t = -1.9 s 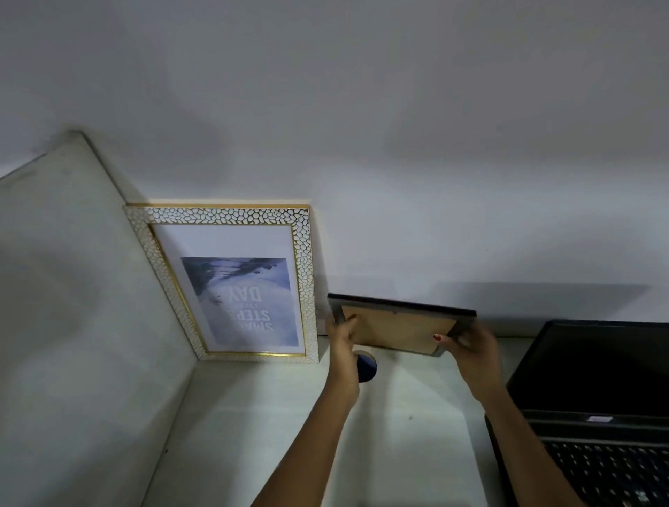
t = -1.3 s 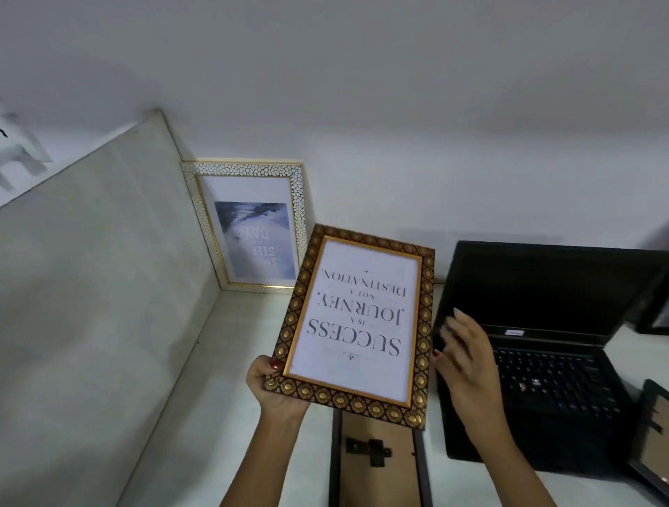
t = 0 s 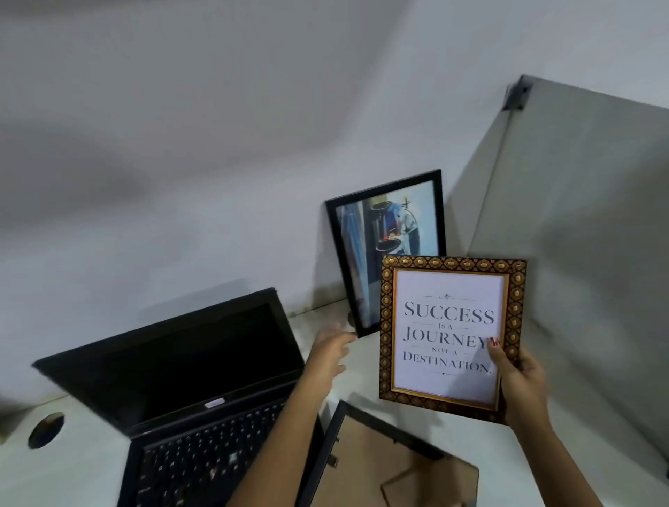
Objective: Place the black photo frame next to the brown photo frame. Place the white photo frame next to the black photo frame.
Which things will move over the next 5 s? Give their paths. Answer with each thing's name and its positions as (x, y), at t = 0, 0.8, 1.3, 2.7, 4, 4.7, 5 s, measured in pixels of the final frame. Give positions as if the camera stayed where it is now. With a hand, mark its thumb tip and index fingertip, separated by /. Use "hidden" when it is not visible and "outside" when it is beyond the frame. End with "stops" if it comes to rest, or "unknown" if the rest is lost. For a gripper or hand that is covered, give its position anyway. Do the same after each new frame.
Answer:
brown ornate frame with 'Success is a journey' print: (450, 338) (446, 315) (354, 289) stops
black frame with race car picture: (389, 238) (333, 163) (278, 137) (251, 163) outside outside outside
left hand: (354, 336)/(343, 325) (295, 212)/(287, 205) (243, 183)/(235, 173) (206, 231)/(205, 223) outside outside outside
right hand: (489, 342)/(486, 338) (476, 318)/(478, 314) (376, 284)/(376, 279) (378, 321)/(393, 295) outside unknown

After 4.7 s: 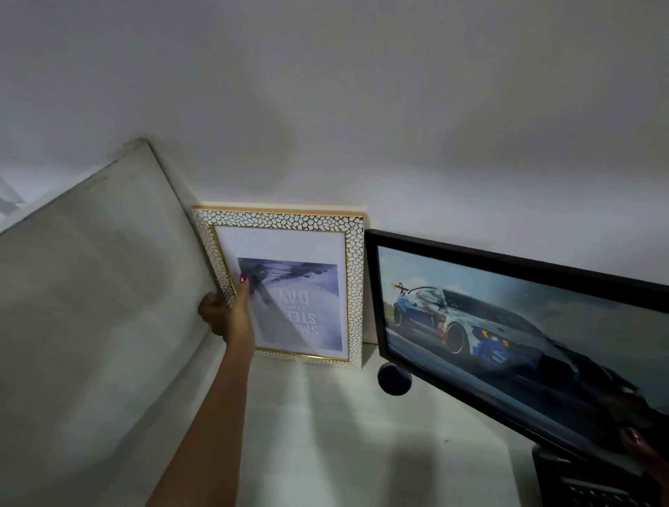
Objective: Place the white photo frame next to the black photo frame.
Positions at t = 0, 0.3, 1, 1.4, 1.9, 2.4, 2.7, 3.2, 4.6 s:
black frame with race car picture: (558, 368) (543, 357) (436, 370) (357, 323) (338, 318) stops
white and gold frame with 'Small steps' print: (286, 289) (288, 301) (273, 382) (283, 405) (297, 391) (459, 442) outside hidden outside
left hand: (244, 276)/(225, 292) (241, 290)/(240, 289) (203, 375)/(215, 366) (206, 377)/(217, 368) (223, 378)/(226, 372) (331, 452)/(368, 427) outside outside outside

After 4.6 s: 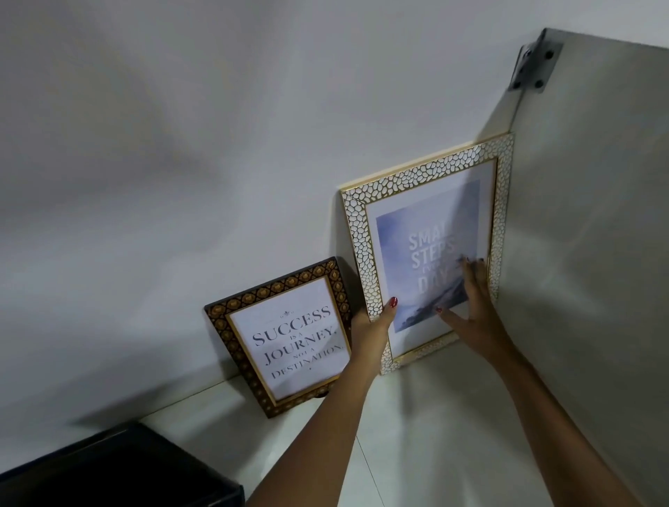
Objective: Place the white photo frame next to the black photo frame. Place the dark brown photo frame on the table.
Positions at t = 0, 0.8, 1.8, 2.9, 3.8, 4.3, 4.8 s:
white and gold frame with 'Small steps' print: (431, 251) (429, 265) stops
left hand: (394, 303)/(387, 294) outside unknown
right hand: (437, 309)/(464, 260) outside unknown

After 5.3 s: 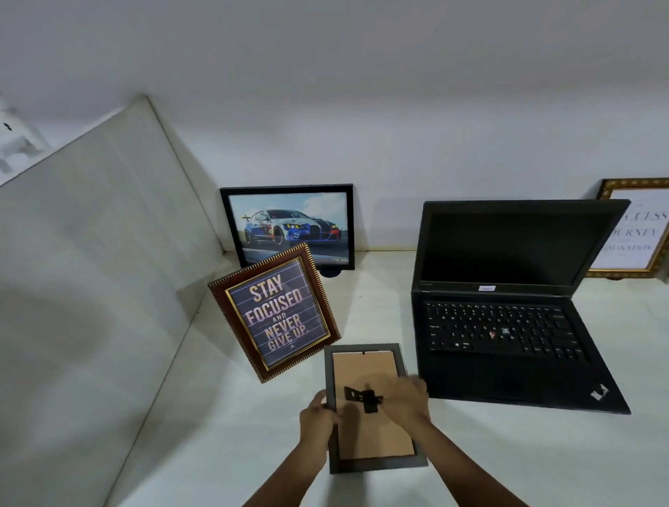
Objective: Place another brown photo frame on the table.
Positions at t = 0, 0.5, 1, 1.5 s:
brown frame with 'Great things' print: (371, 408) (384, 339) outside outside
left hand: (332, 421)/(332, 398) (348, 344)/(357, 333) (582, 358)/(611, 351) (665, 341)/(658, 341)
right hand: (387, 401)/(388, 396) (450, 341)/(452, 316) outside outside

